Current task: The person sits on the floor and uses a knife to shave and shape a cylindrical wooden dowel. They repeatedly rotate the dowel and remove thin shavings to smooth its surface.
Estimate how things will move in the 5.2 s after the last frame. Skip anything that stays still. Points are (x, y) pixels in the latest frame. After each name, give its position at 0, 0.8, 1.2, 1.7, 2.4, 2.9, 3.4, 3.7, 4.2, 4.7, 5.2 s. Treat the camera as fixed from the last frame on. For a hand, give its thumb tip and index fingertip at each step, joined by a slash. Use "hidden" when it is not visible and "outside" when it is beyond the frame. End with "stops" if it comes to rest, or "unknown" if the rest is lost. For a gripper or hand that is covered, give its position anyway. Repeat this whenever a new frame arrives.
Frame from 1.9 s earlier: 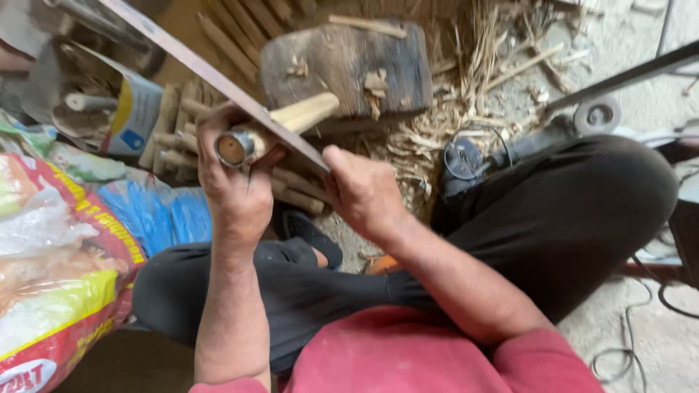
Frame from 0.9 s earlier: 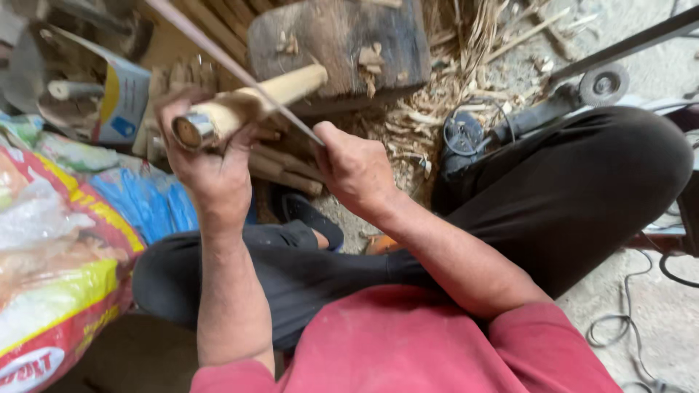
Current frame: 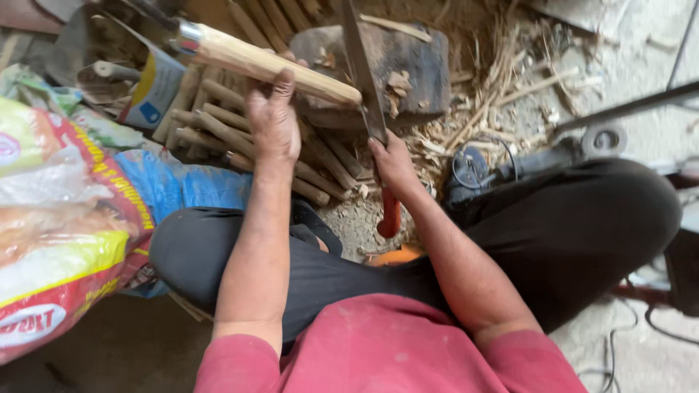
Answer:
wooden dowel with metal ferrule: (269, 67) (276, 89) (290, 96) (298, 99) (306, 100) (272, 54) (277, 42) (284, 46) (276, 40) (274, 50) (289, 45)
long knife with red handle: (371, 107) (370, 118) (370, 116) (371, 111) (372, 105) (371, 93) (355, 77) (351, 69) (353, 71) (355, 87) (370, 77)
left hand: (285, 73)/(271, 51) (243, 73)/(285, 64) (258, 75)/(294, 65) (261, 66)/(301, 60) (275, 66)/(309, 66) (260, 23)/(254, 15) (279, 26)/(261, 17) (273, 33)/(253, 22) (277, 24)/(263, 19) (285, 31)/(271, 16) (286, 29)/(273, 24)
right hand: (368, 135)/(369, 129) (369, 146)/(370, 150) (368, 146)/(369, 150) (368, 140)/(369, 146) (370, 139)/(373, 143) (373, 134)/(373, 132) (357, 107)/(360, 113) (354, 112)/(362, 116) (360, 111)/(363, 116) (360, 111)/(363, 107) (368, 115)/(371, 117)

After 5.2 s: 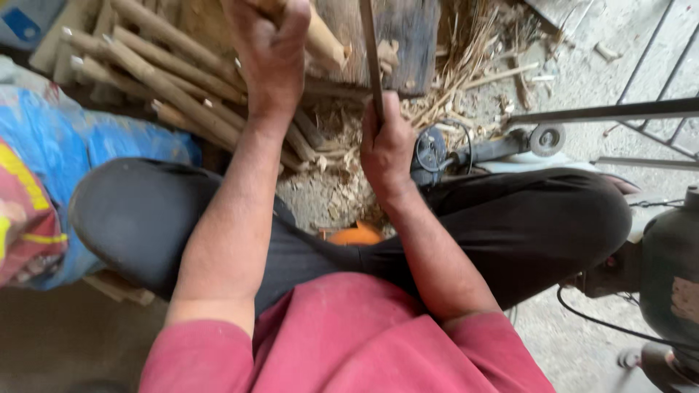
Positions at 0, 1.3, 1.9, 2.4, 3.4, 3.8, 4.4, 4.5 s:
wooden dowel with metal ferrule: (300, 20) (274, 13) (282, 9) (277, 17) (262, 10) (271, 36) (302, 38) (310, 43)
long knife with red handle: (374, 71) (362, 80) (359, 69) (358, 80) (360, 100) (362, 106) (380, 78) (392, 77)
left hand: outside outside outside outside outside outside (321, 63)/(297, 8) (329, 72)/(309, 10)
right hand: (365, 114)/(368, 116) (360, 102)/(362, 93) (359, 106)/(361, 103) (359, 110)/(362, 106) (354, 137)/(356, 127) (355, 135)/(350, 135) (370, 135)/(362, 135) (376, 142)/(369, 135)

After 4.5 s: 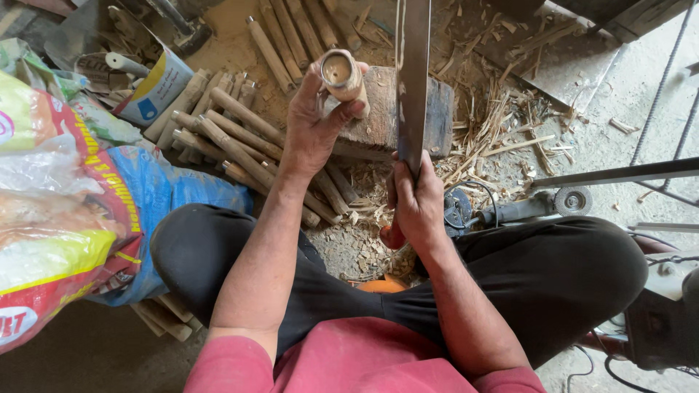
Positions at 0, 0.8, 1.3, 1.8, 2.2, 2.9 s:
wooden dowel with metal ferrule: (347, 87) (357, 105) (351, 106) (337, 121) (354, 172) (342, 165)
long knife with red handle: (412, 115) (418, 107) (402, 119) (419, 117) (389, 114) (380, 123)
left hand: (360, 107)/(348, 66) (367, 125)/(360, 88) (357, 126)/(345, 83) (349, 126)/(347, 123) (359, 140)/(362, 147) (349, 130)/(358, 127)
right hand: (400, 167)/(394, 161) (404, 168)/(399, 164) (395, 174)/(390, 173) (407, 168)/(402, 164) (389, 151)/(389, 153) (387, 152)/(390, 153)

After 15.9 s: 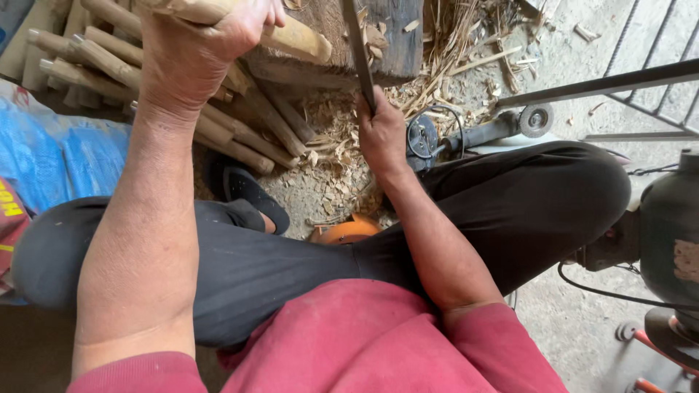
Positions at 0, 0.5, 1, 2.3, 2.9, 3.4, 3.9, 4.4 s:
wooden dowel with metal ferrule: (257, 24) hidden hidden (252, 25) (300, 19) (308, 26) (303, 9) outside
right hand: (361, 87)/(360, 94) (355, 100)/(356, 113) (355, 100)/(360, 108) (346, 117)/(347, 120) (343, 116)/(345, 118) (349, 115)/(346, 121) (357, 110)/(351, 124) (351, 111)/(346, 116)

